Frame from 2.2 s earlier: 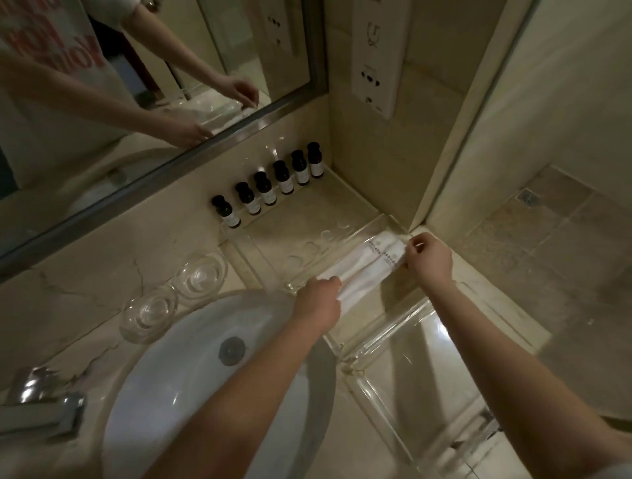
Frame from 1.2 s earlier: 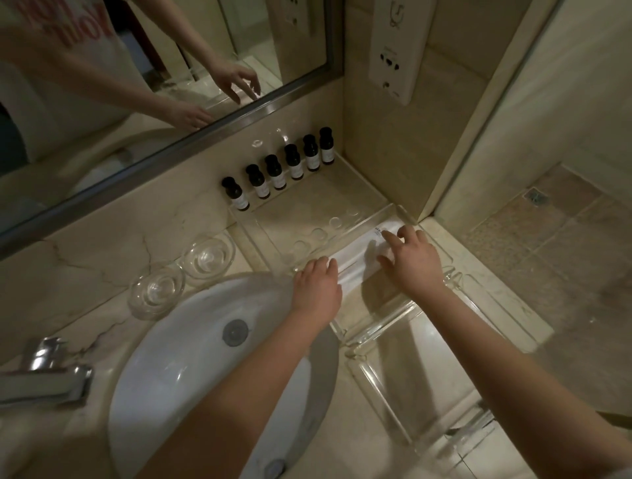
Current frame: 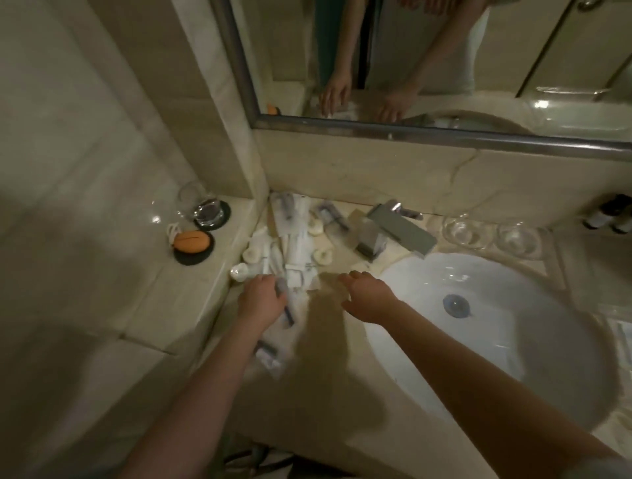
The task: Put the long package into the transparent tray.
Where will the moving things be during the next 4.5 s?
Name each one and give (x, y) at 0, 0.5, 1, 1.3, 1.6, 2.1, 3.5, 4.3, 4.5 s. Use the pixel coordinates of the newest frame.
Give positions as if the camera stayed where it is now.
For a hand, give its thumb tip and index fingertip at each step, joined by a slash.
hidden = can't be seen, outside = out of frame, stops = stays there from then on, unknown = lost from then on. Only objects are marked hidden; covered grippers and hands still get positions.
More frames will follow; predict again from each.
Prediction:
long white toothbrush package: hidden (301, 246) (314, 243) (327, 231) (356, 261) (524, 318) outside outside outside
long white toothbrush package: (295, 247) (288, 226) (295, 221) (293, 223) (321, 218) (503, 259) outside outside outside
left hand: (284, 288)/(276, 290) (294, 254)/(286, 259) (291, 247)/(287, 256) (283, 244)/(280, 254) (308, 252)/(305, 258) (459, 298)/(451, 295) outside/(628, 338) outside/(621, 335) outside
right hand: (342, 299)/(339, 275) (303, 274)/(316, 263) (321, 258)/(324, 259) (346, 236)/(347, 239) (389, 241)/(385, 249) (590, 302)/(583, 310) outside outside outside

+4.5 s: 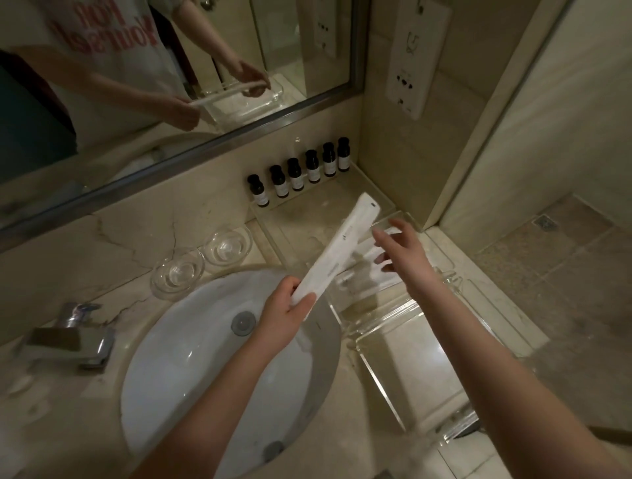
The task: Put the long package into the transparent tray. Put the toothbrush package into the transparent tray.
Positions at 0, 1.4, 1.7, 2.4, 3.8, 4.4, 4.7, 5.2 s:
long white toothbrush package: (335, 253) (409, 260) (394, 290) (385, 295) (401, 286) stops
left hand: (312, 291)/(306, 291) (347, 273)/(347, 260) (368, 310)/(370, 293) (361, 304)/(370, 285) (205, 351)/(195, 319) outside outside outside
right hand: (372, 230)/(383, 222) (410, 244)/(408, 244) (402, 280)/(407, 283) (412, 280)/(413, 268) (260, 335)/(262, 301) outside outside outside

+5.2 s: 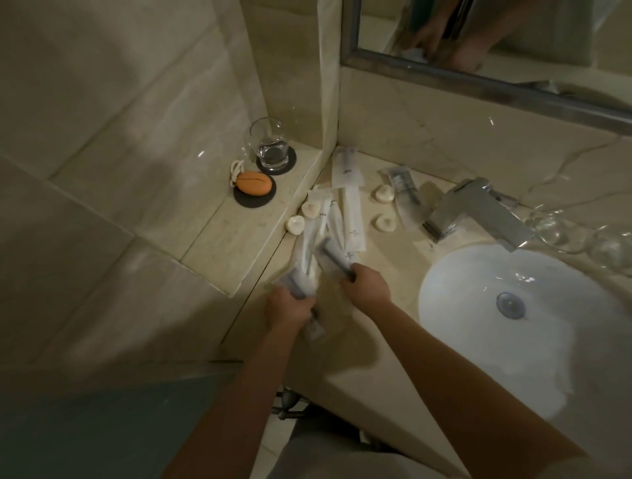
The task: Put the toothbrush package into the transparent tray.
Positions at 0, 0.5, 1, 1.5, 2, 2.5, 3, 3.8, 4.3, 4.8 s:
razor in frosted packet: (303, 299) (332, 303) (519, 329) outside outside outside outside outside stops
razor in frosted packet: (338, 264) (400, 295) (604, 348) outside outside outside outside outside stops
razor in frosted packet: (407, 193) (407, 193) (407, 193) (407, 193) (407, 193) (407, 193) (407, 193) (407, 193) (407, 193) (399, 180)
left hand: (314, 300)/(293, 292) (343, 295)/(331, 301) (534, 338)/(510, 331) outside outside outside outside (468, 295)/(450, 267) (342, 232)/(326, 216) (362, 164)/(337, 159)
right hand: (344, 278)/(345, 279) (404, 294)/(410, 311) (619, 384)/(601, 381) outside outside outside outside (537, 317)/(542, 289) (396, 234)/(404, 207) (395, 206)/(406, 184)

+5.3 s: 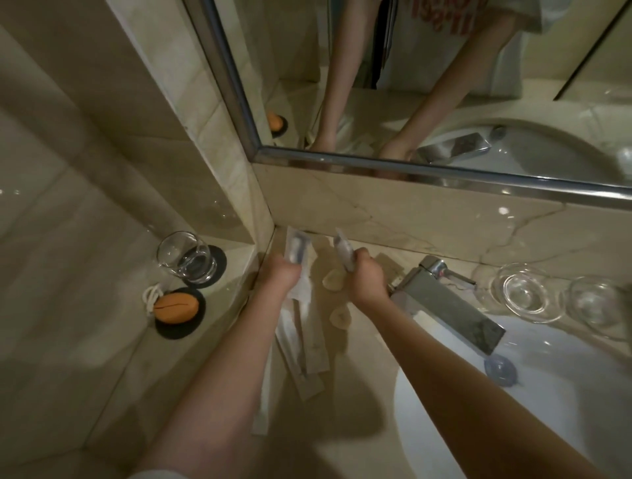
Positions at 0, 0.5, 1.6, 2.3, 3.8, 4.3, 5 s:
razor in frosted packet: (298, 261) (305, 293) outside outside outside outside outside
razor in frosted packet: (347, 254) (369, 304) outside outside outside outside outside
left hand: (299, 265)/(281, 263) (309, 303)/(303, 297) outside outside outside outside outside
right hand: (356, 270)/(353, 261) (373, 319)/(373, 302) outside outside outside outside outside

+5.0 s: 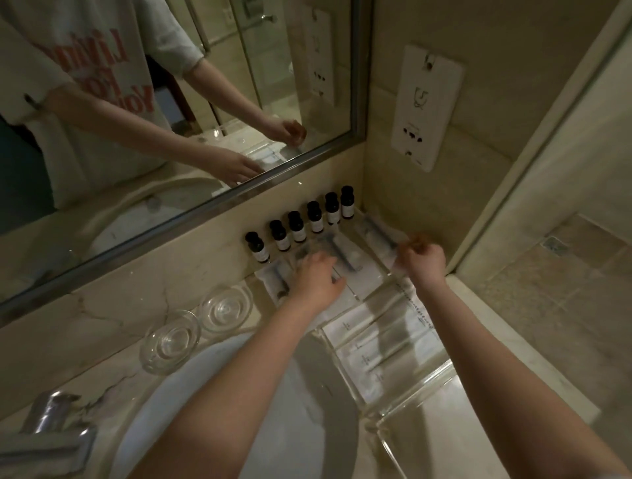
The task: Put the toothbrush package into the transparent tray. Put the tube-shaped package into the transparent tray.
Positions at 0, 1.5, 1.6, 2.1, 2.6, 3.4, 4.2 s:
left hand: (342, 272)/(332, 254) (240, 362)/(231, 330) (207, 398)/(198, 363) outside outside outside outside
right hand: (400, 245)/(399, 248) (282, 345)/(281, 312) (256, 382)/(258, 347) outside outside outside outside

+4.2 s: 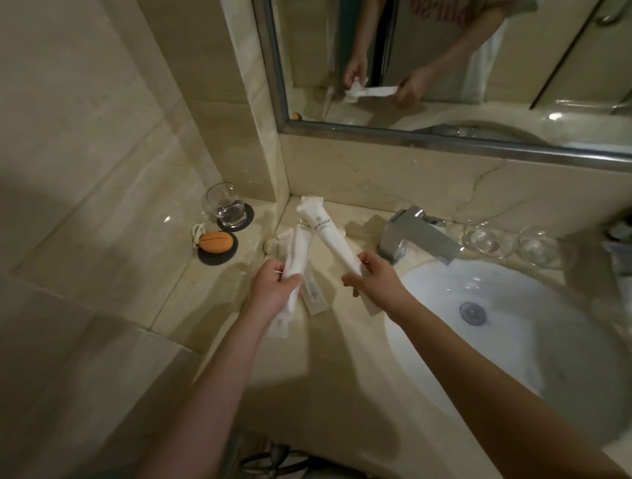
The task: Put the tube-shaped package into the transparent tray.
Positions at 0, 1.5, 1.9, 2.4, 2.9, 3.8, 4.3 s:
long white package with logo: (341, 251) outside outside outside stops
long white package with logo: (293, 274) outside outside outside outside outside outside
left hand: (297, 278)/(292, 272) outside outside outside outside outside outside
right hand: (343, 275)/(349, 267) outside outside outside outside outside outside

